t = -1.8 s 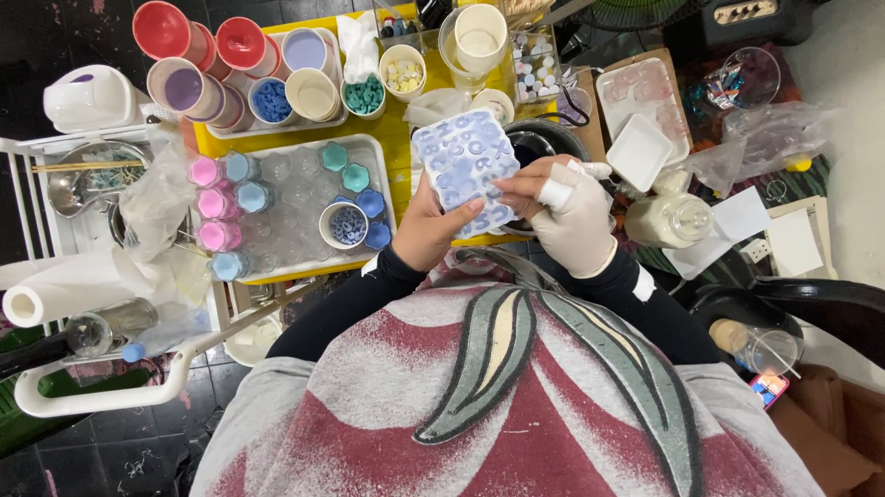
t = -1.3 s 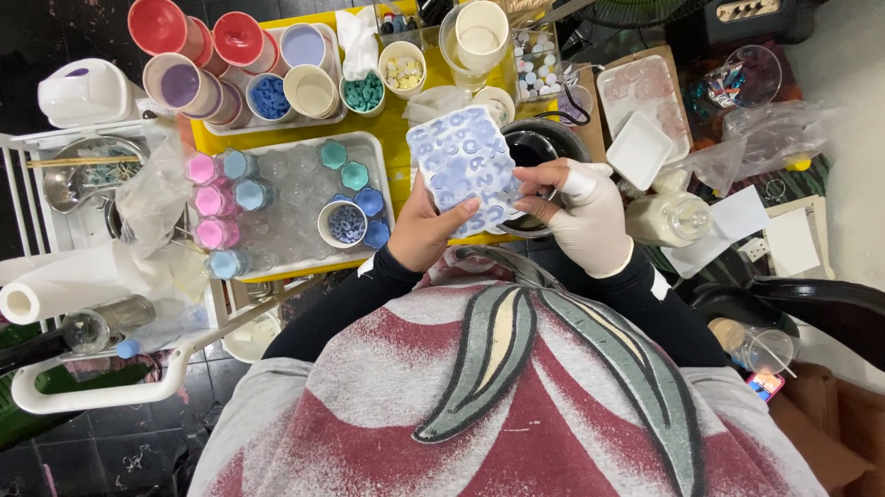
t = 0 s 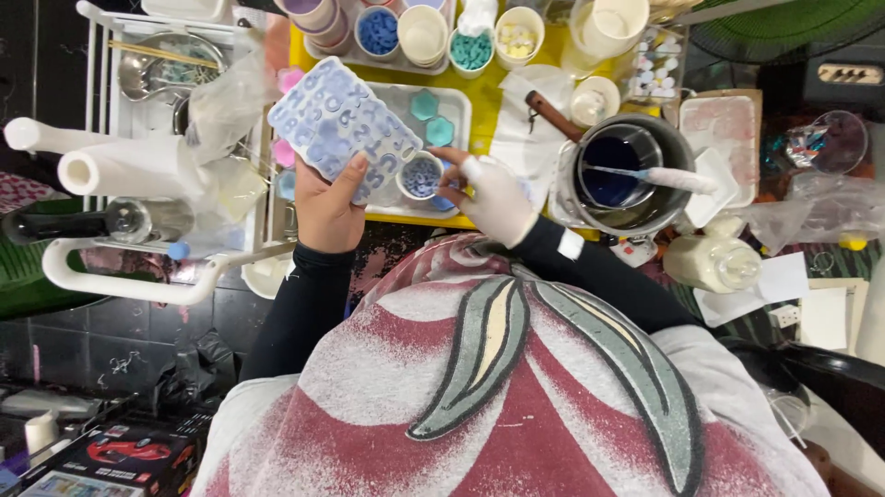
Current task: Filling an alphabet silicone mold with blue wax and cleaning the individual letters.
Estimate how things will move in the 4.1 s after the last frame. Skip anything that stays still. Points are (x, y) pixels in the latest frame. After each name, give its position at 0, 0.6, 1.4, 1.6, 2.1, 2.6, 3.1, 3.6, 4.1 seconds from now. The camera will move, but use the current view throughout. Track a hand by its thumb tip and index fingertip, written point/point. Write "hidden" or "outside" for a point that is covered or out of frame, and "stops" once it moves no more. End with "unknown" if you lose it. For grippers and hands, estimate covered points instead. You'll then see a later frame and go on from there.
alphabet silicone mold: (344, 130) (370, 124) (511, 139) (518, 140) (538, 148) (559, 150) (553, 148) (545, 149) (552, 152)
left hand: (363, 161)/(324, 114) (377, 157)/(357, 107) (512, 172)/(504, 124) (518, 175)/(508, 119) (538, 191)/(531, 129) (559, 203)/(553, 140) (552, 205)/(545, 144) (547, 211)/(535, 148) (551, 213)/(541, 150)
right hand: (441, 193)/(432, 148) (473, 183)/(481, 173) (635, 189)/(648, 186) (637, 198)/(648, 185) (637, 196)/(659, 177) (592, 208)/(625, 181) (587, 212)/(625, 166) stops

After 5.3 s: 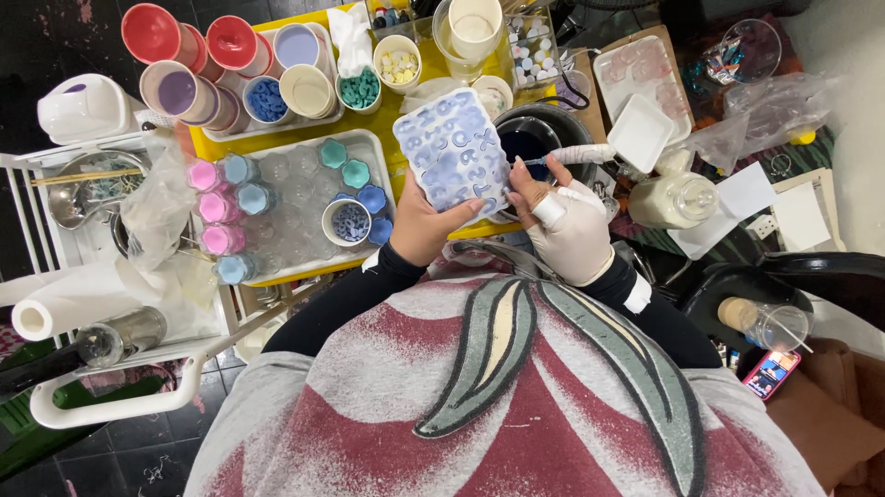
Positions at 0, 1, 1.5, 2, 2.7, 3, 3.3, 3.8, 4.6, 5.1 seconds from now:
alphabet silicone mold: (454, 157) (461, 164) (461, 167) (465, 167) (325, 173) (292, 199) (306, 197) (367, 167) (408, 171) (407, 172)
small blue wax letter: hidden hidden hidden (513, 195) (434, 210) hidden hidden hidden hidden hidden
left hand: (477, 206)/(449, 152) (476, 202)/(453, 150) (479, 203)/(455, 155) (482, 208)/(456, 156) (355, 204)/(311, 168) (321, 224)/(271, 191) (320, 228)/(286, 190) (357, 208)/(354, 158) (394, 205)/(390, 158) (399, 205)/(389, 160)
right hand: (513, 196)/(510, 164) (509, 199)/(508, 180) (514, 197)/(512, 184) (518, 200)/(519, 188) (444, 215)/(442, 207) (385, 217)/(384, 205) (385, 210)/(385, 198) (441, 203)/(441, 165) (473, 206)/(474, 164) (475, 205)/(470, 164)

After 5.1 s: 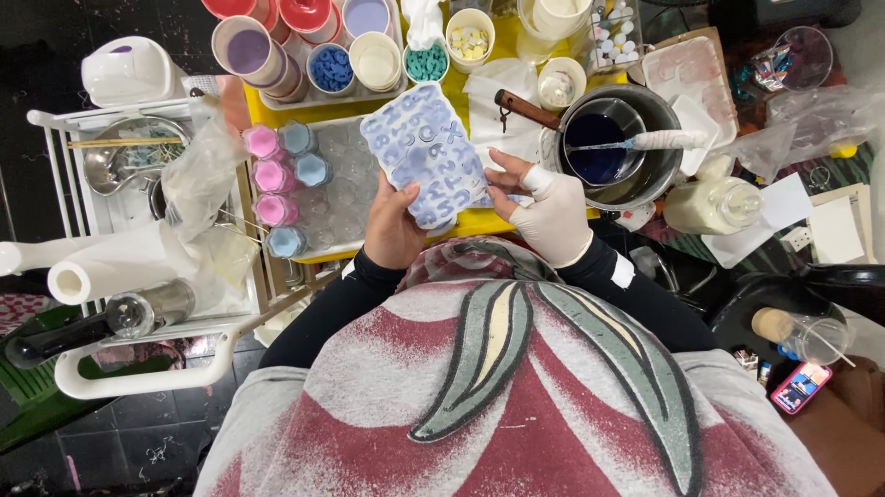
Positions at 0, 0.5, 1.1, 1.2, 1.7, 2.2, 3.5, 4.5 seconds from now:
alphabet silicone mold: (425, 155) (428, 148) (494, 119) (503, 116) (495, 111) (481, 113) (474, 114) (471, 117)
left hand: (415, 188)/(408, 141) (413, 177)/(411, 129) (475, 147)/(479, 105) (483, 143)/(483, 100) (489, 140)/(480, 96) (476, 144)/(466, 100) (470, 144)/(461, 99) (468, 149)/(458, 101)
right hand: (492, 193)/(490, 150) (494, 188)/(488, 159) (560, 174)/(550, 142) (568, 168)/(560, 138) (585, 144)/(584, 133) (568, 153)/(573, 145) (553, 160)/(567, 158) (577, 137)/(576, 151)

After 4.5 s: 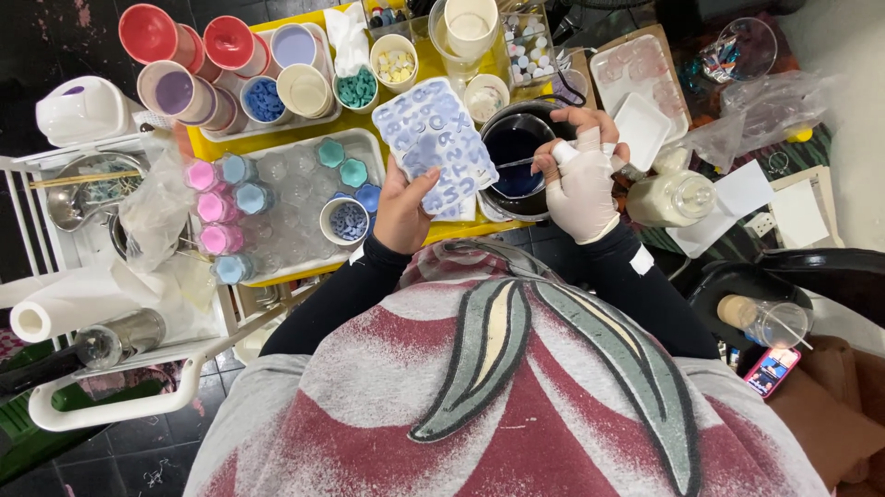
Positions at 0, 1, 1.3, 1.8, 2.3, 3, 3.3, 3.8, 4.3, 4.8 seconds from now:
alphabet silicone mold: (434, 145) (433, 144) (433, 145) (442, 148) (446, 146) (440, 148) (433, 148) (423, 138) (447, 142) (463, 147)
left hand: (434, 176)/(421, 130) (428, 174)/(419, 130) (428, 175)/(418, 127) (433, 177)/(427, 132) (436, 175)/(431, 133) (430, 177)/(424, 133) (425, 178)/(417, 134) (414, 168)/(408, 122) (430, 173)/(430, 129) (439, 170)/(450, 138)
right hand: (537, 159)/(537, 172) (541, 182)/(531, 183) (537, 180)/(524, 162) (527, 233)/(538, 181) (551, 213)/(563, 190) (530, 182)/(542, 185) (534, 182)/(545, 177) (530, 208)/(537, 170) (553, 195)/(561, 185) (497, 199)/(506, 174)

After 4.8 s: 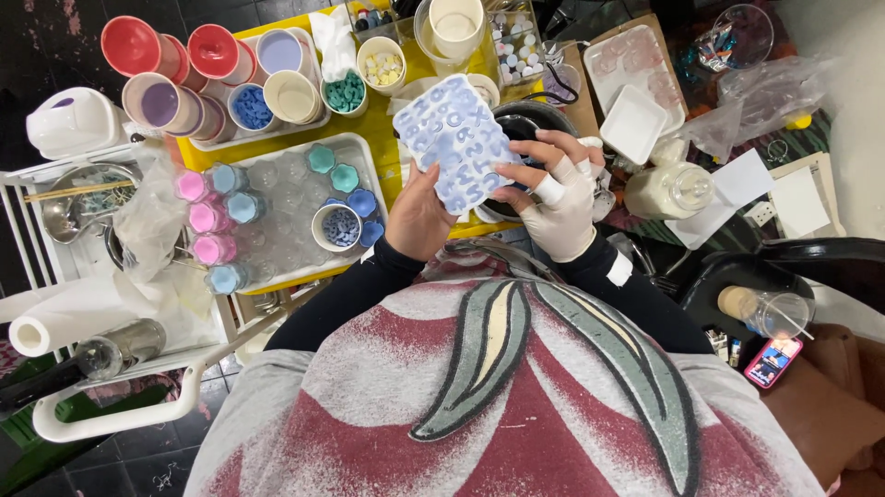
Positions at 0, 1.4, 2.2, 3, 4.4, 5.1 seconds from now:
alphabet silicone mold: (456, 144) (462, 151) (451, 146) (451, 146) (418, 159) (286, 183)
small blue wax letter: hidden hidden hidden hidden (484, 182) (362, 210)
left hand: (433, 166)/(443, 134) (437, 166)/(452, 136) (442, 175)/(445, 138) (449, 181)/(441, 138) (409, 185)/(406, 146) (263, 204)/(262, 174)
right hand: (492, 195)/(501, 170) (496, 192)/(508, 181) (494, 194)/(506, 175) (494, 195)/(510, 180) (481, 191)/(491, 181) (366, 215)/(374, 206)

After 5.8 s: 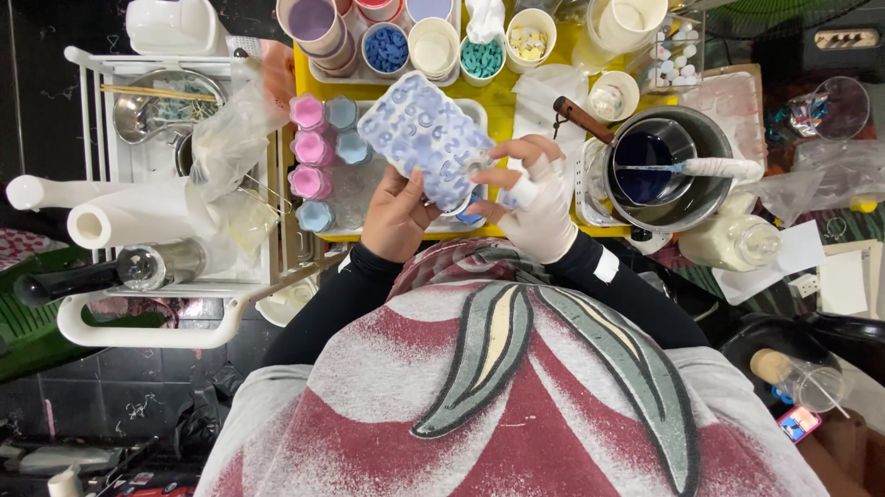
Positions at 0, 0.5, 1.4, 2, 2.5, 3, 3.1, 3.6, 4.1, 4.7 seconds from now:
alphabet silicone mold: (425, 139) (455, 150) (451, 146) (452, 152) (443, 150) (430, 145) (430, 145) (427, 145) (427, 144) (414, 146)
small blue wax letter: hidden hidden hidden hidden hidden hidden hidden hidden (477, 188) (501, 184)
left hand: (414, 172)/(423, 145) (434, 172)/(448, 154) (464, 200)/(438, 141) (467, 206)/(436, 148) (471, 202)/(434, 153) (466, 203)/(430, 157) (465, 202)/(428, 157) (463, 199)/(423, 156) (461, 199)/(423, 157) (445, 192)/(404, 148)
right hand: (468, 202)/(479, 175) (479, 211)/(484, 184) (501, 188)/(522, 139) (499, 192)/(530, 132) (501, 192)/(499, 173) (481, 206)/(487, 177) (481, 206)/(486, 179) (478, 204)/(484, 181) (478, 201)/(485, 188) (508, 195)/(508, 177)

